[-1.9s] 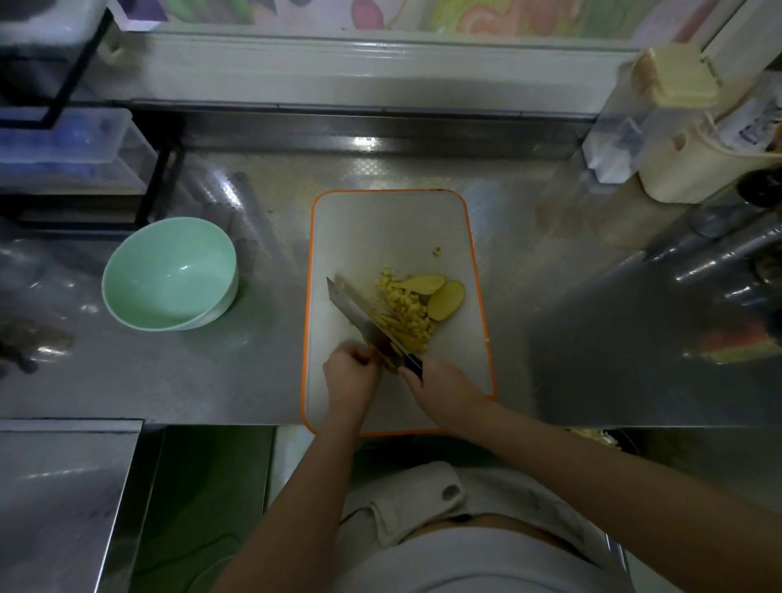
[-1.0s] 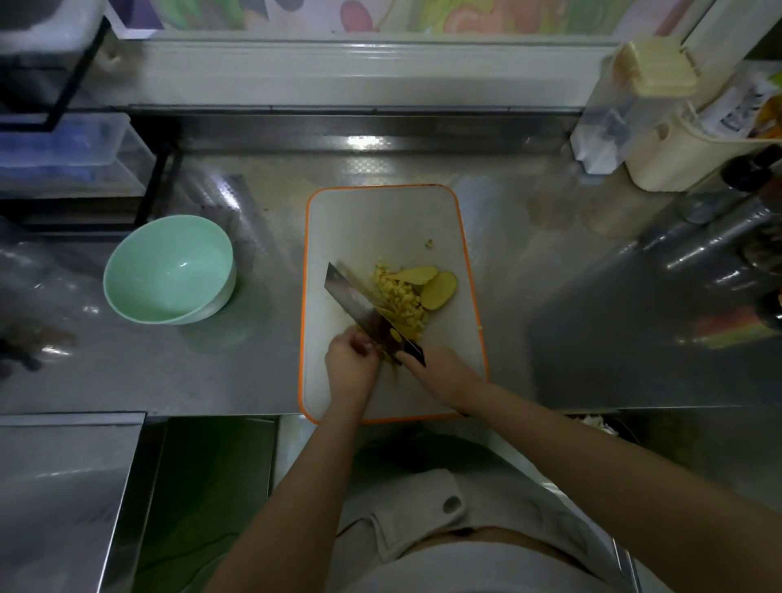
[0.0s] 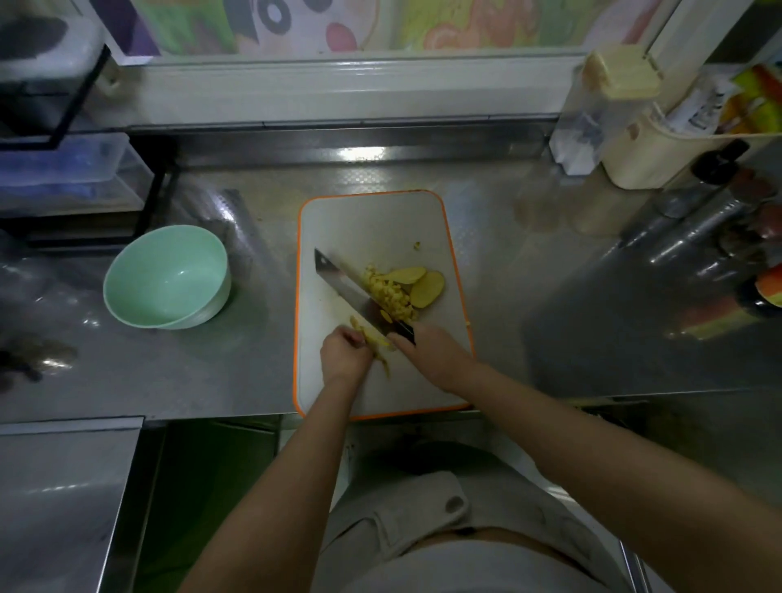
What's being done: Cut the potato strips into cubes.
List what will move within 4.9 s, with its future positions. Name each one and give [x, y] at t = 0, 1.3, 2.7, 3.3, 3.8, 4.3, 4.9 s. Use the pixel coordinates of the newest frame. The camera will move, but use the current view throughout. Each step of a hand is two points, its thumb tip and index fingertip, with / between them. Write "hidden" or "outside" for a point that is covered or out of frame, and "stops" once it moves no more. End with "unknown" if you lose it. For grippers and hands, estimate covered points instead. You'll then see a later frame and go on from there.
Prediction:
steel cleaver with black handle: [359, 300] [390, 278] [417, 273] [413, 276] [418, 276] [414, 277] [407, 276]
bunch of potato strips: [373, 344] [384, 336] [388, 333] [387, 338] [386, 338] [388, 316] [361, 316]
left hand: [365, 343]/[363, 340] [349, 282]/[378, 286] [371, 372]/[373, 316] [368, 363]/[376, 329] [359, 370]/[358, 342] [375, 331]/[375, 315] [358, 305]/[342, 294]
right hand: [391, 334]/[412, 352] [412, 298]/[432, 323] [432, 298]/[451, 320] [429, 303]/[446, 323] [432, 303]/[451, 323] [430, 305]/[446, 326] [421, 303]/[438, 326]

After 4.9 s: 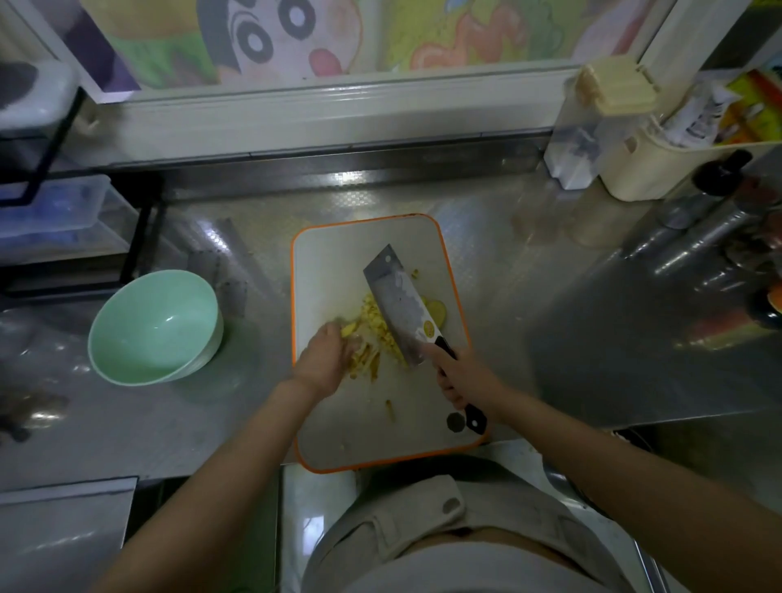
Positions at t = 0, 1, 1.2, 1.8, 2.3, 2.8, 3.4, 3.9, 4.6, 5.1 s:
bunch of potato strips: [360, 352] [370, 332] [385, 367] [400, 398] [396, 377] [399, 376] [364, 362] [382, 395] [366, 355] [370, 363]
left hand: [357, 342]/[340, 329] [352, 348]/[356, 330] [374, 374]/[382, 359] [400, 407]/[391, 396] [405, 386]/[390, 374] [398, 387]/[389, 371] [355, 376]/[351, 356] [374, 414]/[375, 386] [366, 359]/[347, 337] [366, 348]/[365, 332]

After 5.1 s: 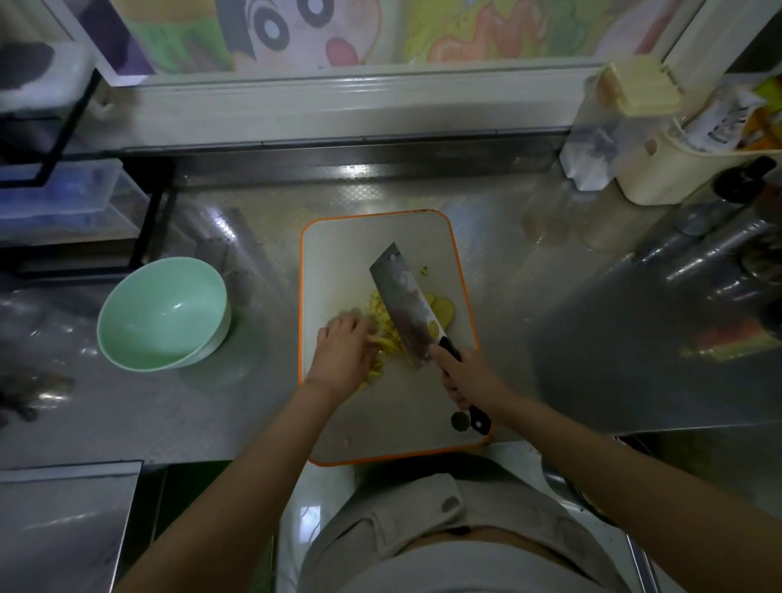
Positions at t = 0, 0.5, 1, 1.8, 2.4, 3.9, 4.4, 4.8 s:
steel cleaver with black handle: [411, 314] [411, 317] [399, 319] [405, 317] [390, 327] [390, 328] [386, 327] [385, 331]
left hand: [372, 343]/[372, 327] [370, 334]/[368, 332] [364, 396]/[350, 378] [390, 360]/[379, 331] [379, 367]/[370, 339] [370, 373]/[371, 337] [374, 374]/[360, 331] [338, 384]/[339, 362]
right hand: [429, 346]/[440, 366] [431, 348]/[448, 368] [420, 350]/[436, 372] [425, 348]/[439, 368] [418, 361]/[437, 380] [415, 361]/[434, 383] stops

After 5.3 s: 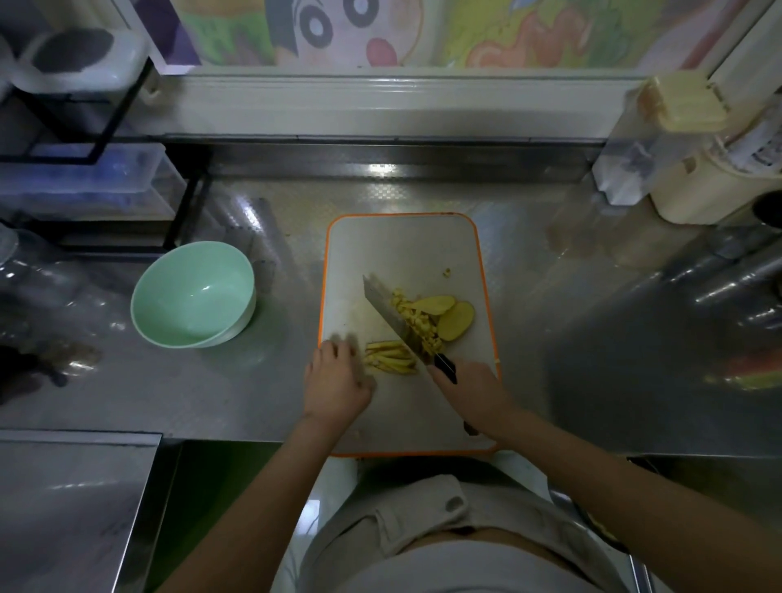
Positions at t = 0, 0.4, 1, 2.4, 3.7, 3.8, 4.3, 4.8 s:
left hand: [366, 372]/[350, 347] [343, 371]/[349, 352] [412, 362]/[405, 325] [396, 370]/[388, 348] [396, 354]/[397, 345] [404, 359]/[394, 329] [384, 356]/[382, 342] [387, 365]/[388, 361]
right hand: [429, 364]/[447, 388] [426, 364]/[444, 387] [434, 365]/[448, 385] [425, 376]/[436, 393] [431, 365]/[446, 383] [429, 370]/[444, 390] [429, 374]/[442, 395] [426, 381]/[438, 402]

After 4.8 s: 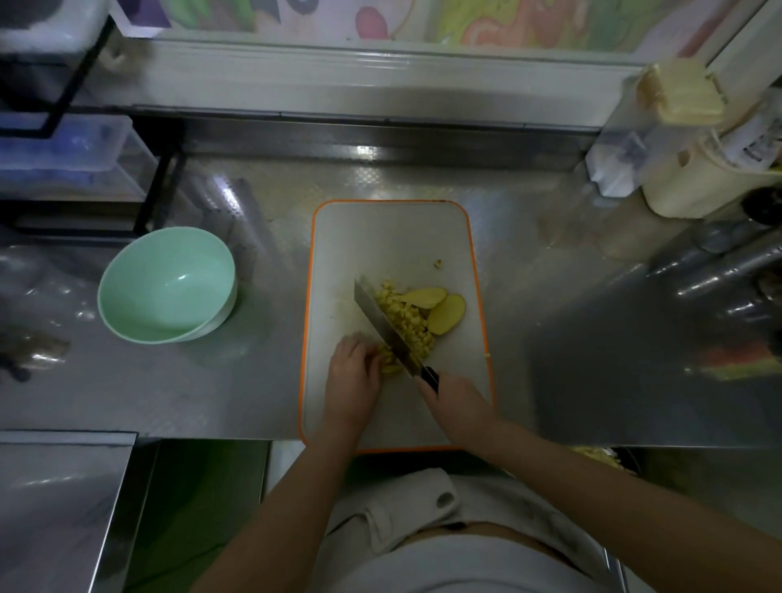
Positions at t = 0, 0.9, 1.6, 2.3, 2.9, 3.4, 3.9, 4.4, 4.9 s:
steel cleaver with black handle: [392, 334] [391, 333] [383, 339] [388, 310] [387, 341] [378, 340] [380, 333] [383, 326] [382, 336]
right hand: [416, 377]/[428, 397] [417, 370]/[435, 395] [408, 378]/[420, 396] [413, 347]/[434, 372] [416, 363]/[429, 400] [409, 370]/[415, 391] [419, 352]/[432, 381] [419, 349]/[437, 387] [408, 359]/[422, 393]

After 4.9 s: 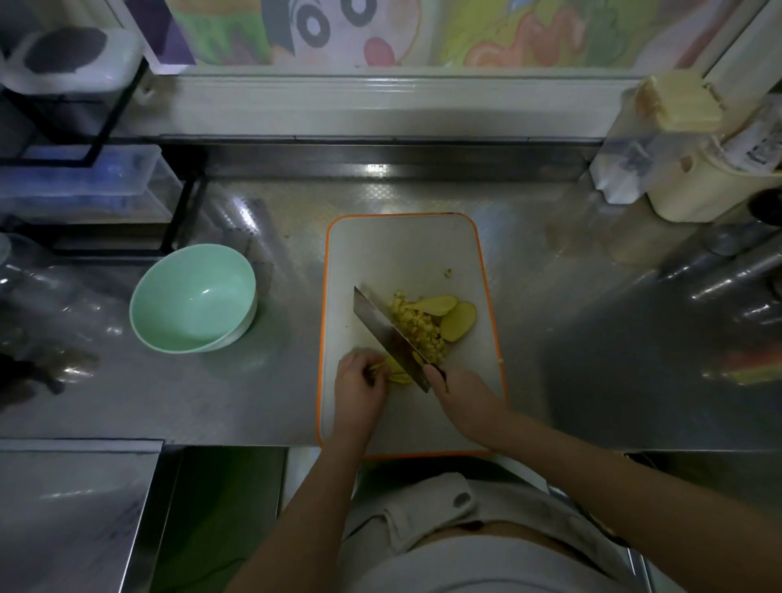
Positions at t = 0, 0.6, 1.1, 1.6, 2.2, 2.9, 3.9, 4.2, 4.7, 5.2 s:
steel cleaver with black handle: [396, 342] [389, 341] [394, 322] [392, 343] [387, 343] [399, 325] [384, 351] [382, 346] [389, 334] [402, 335]
left hand: [381, 368]/[385, 363] [381, 370]/[382, 360] [382, 368]/[386, 363] [378, 370]/[382, 364] [376, 370]/[379, 360] [378, 370]/[382, 361] [376, 370]/[378, 362] [377, 371]/[381, 363] [380, 370]/[381, 366] [401, 381]/[393, 357]
right hand: [421, 363]/[436, 397] [416, 371]/[422, 389] [424, 351]/[433, 383] [422, 371]/[430, 407] [413, 373]/[421, 396] [431, 348]/[433, 376] [404, 378]/[418, 385] [407, 379]/[416, 393] [418, 358]/[427, 385] [432, 362]/[437, 383]

